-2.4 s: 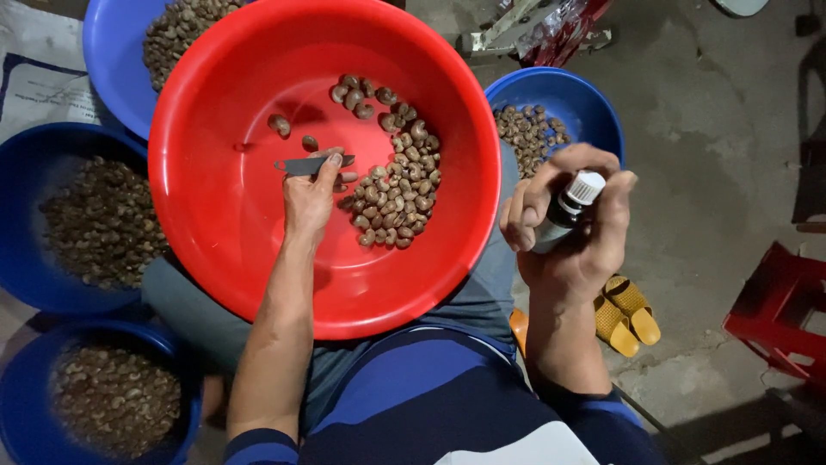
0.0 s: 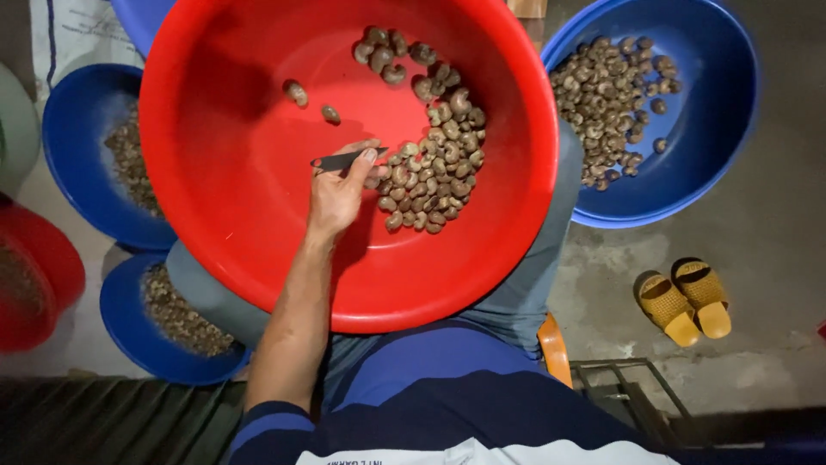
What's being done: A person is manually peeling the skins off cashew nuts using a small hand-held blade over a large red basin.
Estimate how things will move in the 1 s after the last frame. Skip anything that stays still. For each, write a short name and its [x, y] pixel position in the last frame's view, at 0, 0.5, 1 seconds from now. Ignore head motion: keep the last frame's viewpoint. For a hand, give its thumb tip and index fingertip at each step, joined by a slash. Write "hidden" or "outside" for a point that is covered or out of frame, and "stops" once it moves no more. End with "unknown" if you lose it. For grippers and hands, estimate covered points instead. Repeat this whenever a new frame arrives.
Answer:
left hand: [372, 154]/[378, 145] [361, 159]/[368, 149] [349, 159]/[361, 145]

